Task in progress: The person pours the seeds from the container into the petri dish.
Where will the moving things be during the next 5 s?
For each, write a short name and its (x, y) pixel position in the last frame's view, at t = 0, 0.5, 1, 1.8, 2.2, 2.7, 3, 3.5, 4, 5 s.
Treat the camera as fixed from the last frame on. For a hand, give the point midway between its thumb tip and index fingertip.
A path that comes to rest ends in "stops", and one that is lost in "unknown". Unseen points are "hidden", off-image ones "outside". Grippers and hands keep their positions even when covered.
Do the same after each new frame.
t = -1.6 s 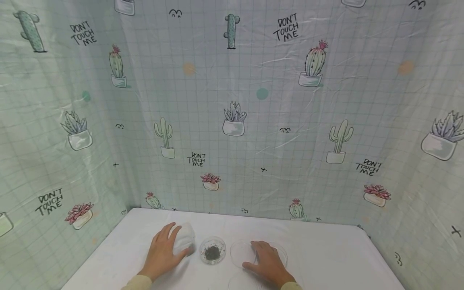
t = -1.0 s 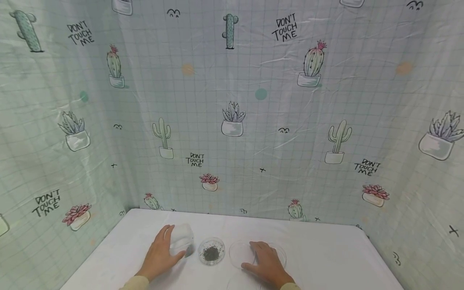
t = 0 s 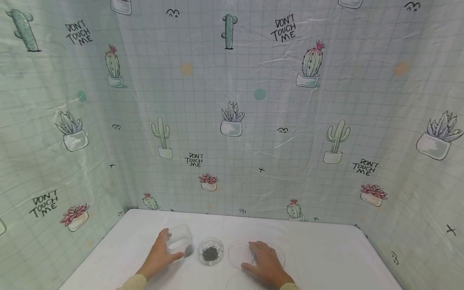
translucent plastic seed container: (178, 241) (179, 240) (181, 238) (188, 234) (192, 233) (197, 232) (200, 232) (206, 232) (212, 232) (220, 235)
left hand: (173, 242) (173, 239) (175, 237) (182, 234) (187, 234) (192, 233) (195, 233) (201, 233) (206, 234) (216, 234)

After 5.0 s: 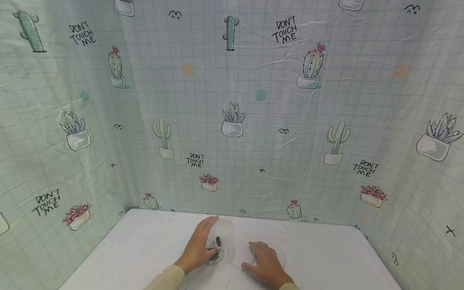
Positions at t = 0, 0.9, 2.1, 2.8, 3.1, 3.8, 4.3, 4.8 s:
translucent plastic seed container: (220, 234) (225, 237) (232, 239) (234, 239) stops
left hand: (216, 234) (222, 236) (229, 236) (232, 236) (234, 236) (238, 238) (237, 236) (234, 236)

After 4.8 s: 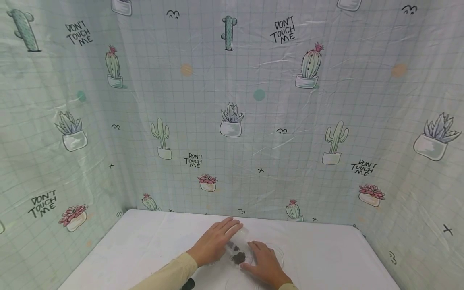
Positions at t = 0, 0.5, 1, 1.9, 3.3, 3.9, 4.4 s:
translucent plastic seed container: (235, 238) (233, 238) (229, 237) (216, 234) (193, 236) (185, 237) (181, 239)
left hand: (232, 236) (228, 237) (223, 237) (209, 236) (188, 237) (179, 237) (174, 239)

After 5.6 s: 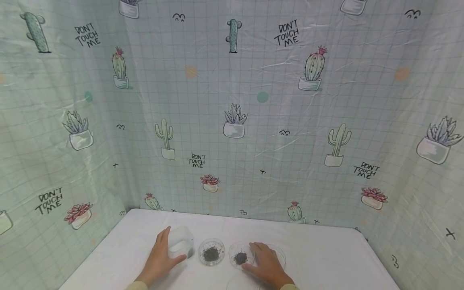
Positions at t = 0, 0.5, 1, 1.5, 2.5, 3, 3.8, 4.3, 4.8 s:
left hand: (175, 242) (177, 240) (183, 242) (191, 245) (205, 250) (212, 254) (223, 266) (229, 275) (234, 286)

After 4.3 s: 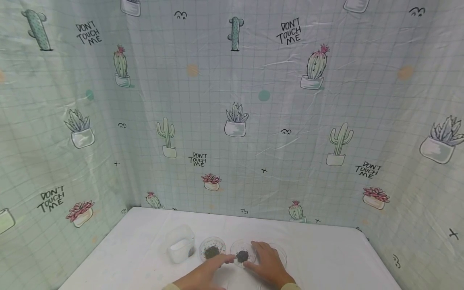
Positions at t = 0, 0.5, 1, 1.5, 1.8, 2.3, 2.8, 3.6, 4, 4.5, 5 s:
clear round petri dish lid: (244, 284) (244, 284) (244, 284) (243, 284) (243, 284) (238, 282) (234, 275) (235, 259) (238, 255) stops
left hand: (230, 274) (235, 284) outside outside (243, 289) (240, 285) (235, 279) (236, 260) (238, 255) (241, 255) (243, 257)

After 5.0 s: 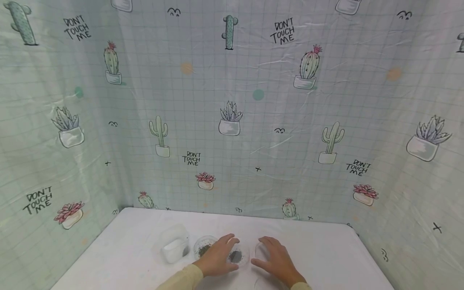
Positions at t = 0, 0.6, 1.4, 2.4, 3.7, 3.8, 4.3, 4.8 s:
left hand: (237, 255) (238, 256) (238, 256) (226, 248) (202, 240) (200, 240) (190, 238) (182, 236)
right hand: (253, 251) (260, 252) (268, 256) stops

